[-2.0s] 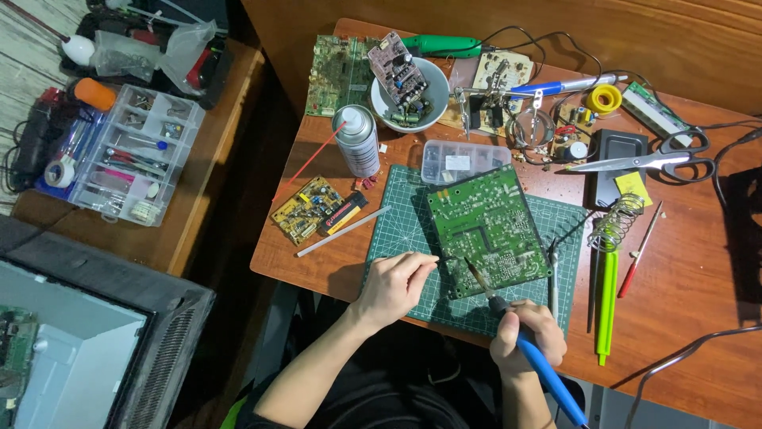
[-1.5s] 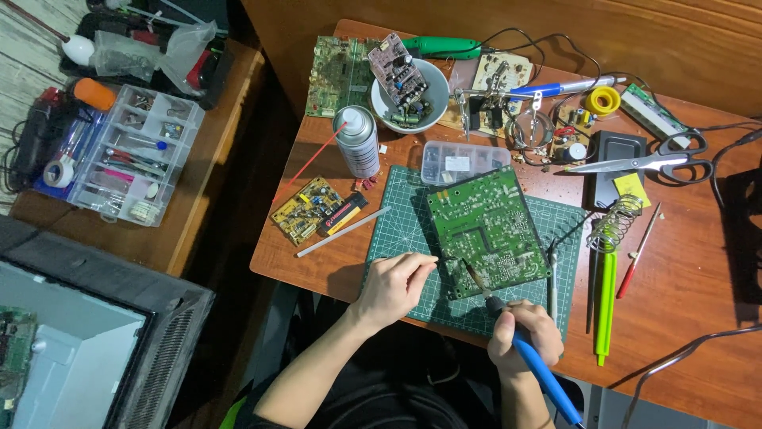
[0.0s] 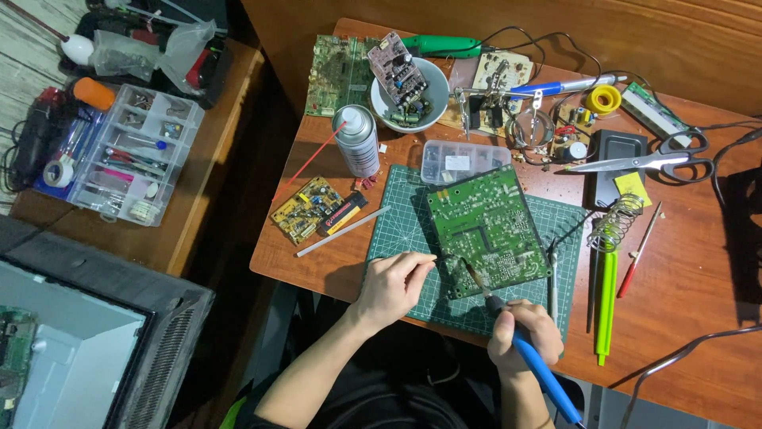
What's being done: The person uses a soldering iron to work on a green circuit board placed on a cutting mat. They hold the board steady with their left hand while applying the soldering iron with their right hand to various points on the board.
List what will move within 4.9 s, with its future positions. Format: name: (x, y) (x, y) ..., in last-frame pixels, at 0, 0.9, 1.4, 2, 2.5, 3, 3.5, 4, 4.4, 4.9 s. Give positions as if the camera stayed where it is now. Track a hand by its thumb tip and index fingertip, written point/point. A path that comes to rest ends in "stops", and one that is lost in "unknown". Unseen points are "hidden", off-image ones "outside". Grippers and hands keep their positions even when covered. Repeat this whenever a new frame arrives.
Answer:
blue-handled soldering iron: (523, 344) (525, 346) (527, 347) (524, 345) (527, 346) (527, 347) (525, 345) (532, 347) (538, 350) (539, 351)
dark curved tweezers: (441, 259) (442, 259) (442, 259) (443, 258) (442, 259) (442, 259) (442, 259) (433, 255) stops
left hand: (429, 263)/(434, 258) (432, 264)/(435, 260) (433, 264)/(436, 260) (434, 265)/(438, 259) (433, 265)/(436, 261) (435, 264)/(436, 262) (435, 265)/(436, 263) (431, 262)/(431, 252) (460, 274)/(427, 267) (462, 283)/(440, 253)
right hand: (509, 314)/(507, 315) (515, 315)/(511, 317) (513, 315)/(511, 318) (512, 314)/(510, 316) (516, 317)/(512, 319) (515, 316)/(512, 318) (511, 315)/(510, 318) (521, 320)/(516, 320) (529, 323)/(526, 324) (529, 322)/(526, 323)

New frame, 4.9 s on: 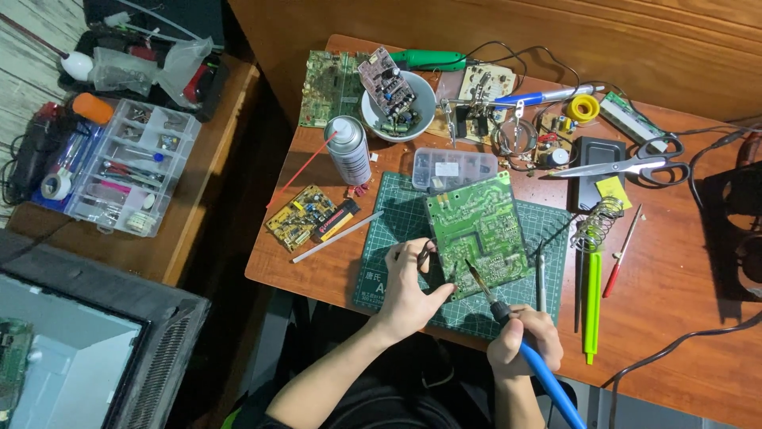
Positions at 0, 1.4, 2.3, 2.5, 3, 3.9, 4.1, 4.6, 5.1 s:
blue-handled soldering iron: (527, 349) (508, 344) (506, 343) stops
left hand: (453, 285)/(431, 256) (439, 280)/(426, 252) stops
right hand: (518, 321)/(515, 323) (493, 319)/(493, 317) stops

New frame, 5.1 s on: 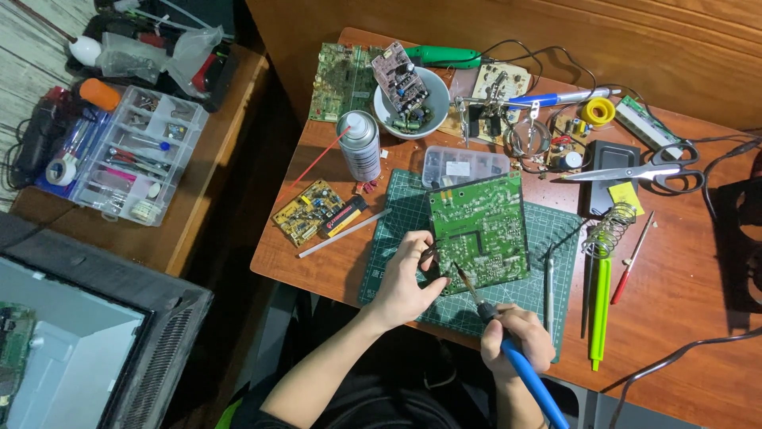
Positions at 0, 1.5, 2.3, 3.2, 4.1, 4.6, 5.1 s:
left hand: (447, 279)/(435, 248) (448, 280)/(428, 269) (448, 281)/(432, 263) (447, 281)/(425, 273) stops

